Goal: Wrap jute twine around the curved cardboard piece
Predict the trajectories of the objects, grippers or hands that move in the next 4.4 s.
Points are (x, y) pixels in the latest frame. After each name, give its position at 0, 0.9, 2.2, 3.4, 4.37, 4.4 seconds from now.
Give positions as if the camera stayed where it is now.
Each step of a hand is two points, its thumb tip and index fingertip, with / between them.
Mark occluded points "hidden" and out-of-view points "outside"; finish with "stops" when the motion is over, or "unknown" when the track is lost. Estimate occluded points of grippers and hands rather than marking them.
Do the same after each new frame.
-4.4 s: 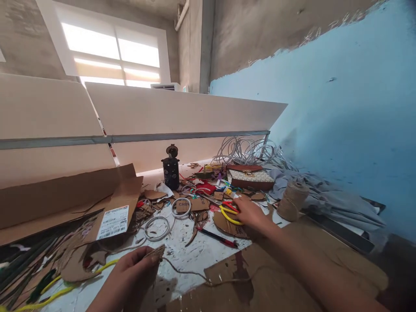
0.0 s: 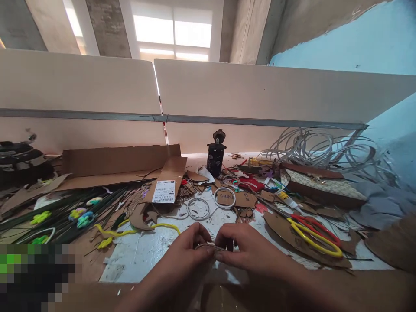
twine-covered cardboard crescent: (211, 250) (201, 230) (191, 203) (212, 237) stops
jute twine strand: (234, 256) (230, 250) (208, 247) (216, 231) stops
left hand: (213, 251)/(208, 243) (206, 220)/(208, 224) (180, 210)/(184, 213) (216, 237)/(217, 240) (218, 234)/(219, 246) (218, 234)/(219, 246)
right hand: (215, 256)/(219, 255) (229, 216)/(233, 219) (222, 247)/(221, 249) (224, 236)/(224, 244) (223, 235)/(227, 244) (223, 235)/(227, 244)

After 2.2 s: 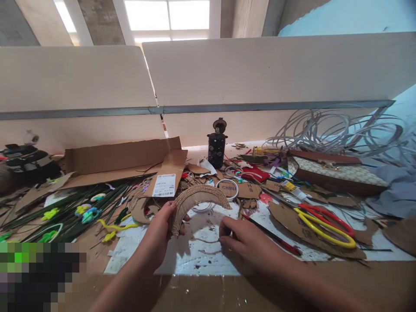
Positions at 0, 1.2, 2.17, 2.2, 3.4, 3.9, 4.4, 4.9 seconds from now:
twine-covered cardboard crescent: (190, 198) (212, 231) (213, 230) (212, 230) (210, 232) (209, 234) stops
jute twine strand: (209, 241) (216, 225) (217, 224) (216, 224) (213, 228) (212, 230) (212, 230) (212, 233)
left hand: (179, 204)/(183, 207) (215, 232)/(218, 233) (217, 229)/(219, 240) (217, 228)/(219, 240) (218, 247)/(220, 247) (218, 255)/(220, 246) (214, 255)/(218, 246) (230, 259)/(227, 246)
right hand: (224, 240)/(223, 242) (223, 230)/(224, 238) (223, 230)/(227, 239) (223, 230)/(227, 239) (222, 237)/(217, 237) stops

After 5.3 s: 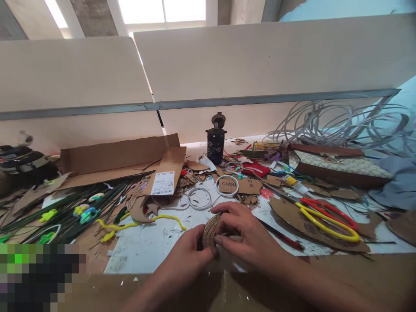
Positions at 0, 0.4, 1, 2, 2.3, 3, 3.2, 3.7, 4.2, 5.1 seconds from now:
left hand: (229, 252)/(226, 243) (219, 251)/(224, 245) (219, 252)/(223, 244) (215, 246)/(217, 249) (215, 242)/(218, 247) (218, 242)/(221, 247) (218, 243)/(223, 246) (219, 239)/(218, 241) (221, 235)/(218, 238) (224, 238)/(221, 242)
right hand: (221, 236)/(221, 239) (222, 235)/(223, 234) (223, 234)/(224, 235) (221, 239)/(222, 229) (219, 240)/(220, 228) (221, 243)/(222, 231) (222, 241)/(222, 227) (222, 235)/(222, 229) (223, 231)/(220, 219) (223, 234)/(219, 225)

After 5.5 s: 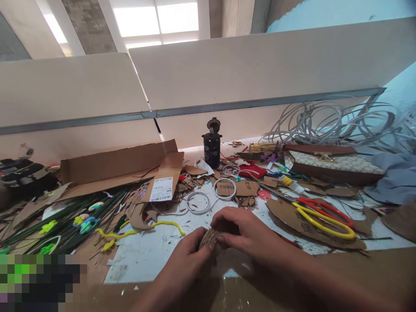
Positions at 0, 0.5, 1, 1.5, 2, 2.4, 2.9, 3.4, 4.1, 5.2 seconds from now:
left hand: (218, 244)/(221, 244) (218, 245)/(222, 241) (216, 237)/(218, 240) (211, 233)/(212, 241) (211, 235)/(212, 242) (212, 243)/(212, 243) (208, 241)/(211, 248) (213, 241)/(215, 247) (214, 240)/(217, 247) (216, 237)/(216, 249)
right hand: (222, 238)/(215, 232) (222, 238)/(215, 234) (223, 241)/(213, 231) (227, 233)/(223, 237) (227, 230)/(220, 233) (227, 232)/(222, 235) (227, 236)/(221, 233) (224, 241)/(217, 238) (223, 242)/(216, 239) (223, 243)/(213, 239)

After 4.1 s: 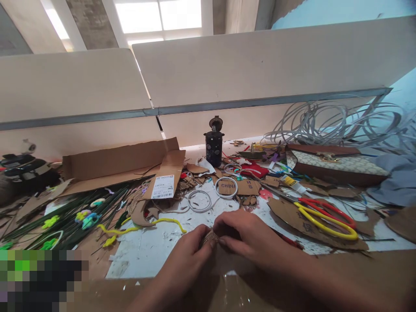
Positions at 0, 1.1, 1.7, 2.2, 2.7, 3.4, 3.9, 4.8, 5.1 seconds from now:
left hand: (216, 237)/(219, 245) (218, 235)/(217, 246) (214, 241)/(217, 241) (212, 234)/(211, 240) (212, 234)/(211, 242) (218, 244)/(220, 244) (217, 241)/(218, 244) (213, 232)/(212, 242) (213, 232)/(211, 243)
right hand: (225, 240)/(218, 237) (224, 240)/(215, 237) (226, 240)/(214, 234) (223, 233)/(224, 239) (223, 230)/(222, 234) (227, 238)/(220, 234) (228, 242)/(220, 240) (227, 234)/(222, 236) (227, 236)/(221, 237)

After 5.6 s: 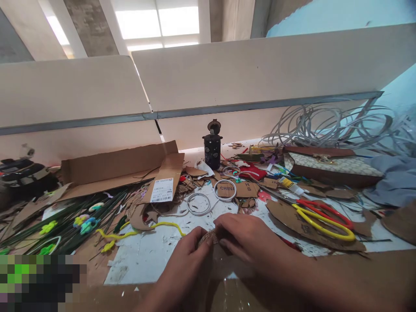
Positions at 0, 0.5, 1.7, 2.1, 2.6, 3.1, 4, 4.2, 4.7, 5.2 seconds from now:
twine-covered cardboard crescent: (209, 239) (209, 240) (207, 234) (208, 238) (207, 240) (207, 243) (208, 228) (208, 229) (212, 233) (211, 234)
jute twine strand: (211, 237) (212, 238) (211, 232) (211, 237) (210, 238) (210, 241) (212, 226) (213, 227) (215, 231) (214, 231)
left hand: (215, 235)/(214, 247) (217, 238)/(216, 246) (212, 237)/(215, 239) (216, 241)/(219, 241) (217, 240)/(218, 243) (219, 242)/(219, 243) (210, 226)/(208, 230) (210, 228)/(209, 232) (213, 230)/(213, 237) (212, 230)/(214, 238)
right hand: (226, 238)/(220, 238) (225, 240)/(218, 243) (221, 236)/(216, 231) (221, 243)/(216, 237) (221, 241)/(214, 240) (221, 242)/(208, 238) (229, 231)/(224, 221) (227, 233)/(223, 228) (226, 238)/(226, 243) (227, 234)/(225, 239)

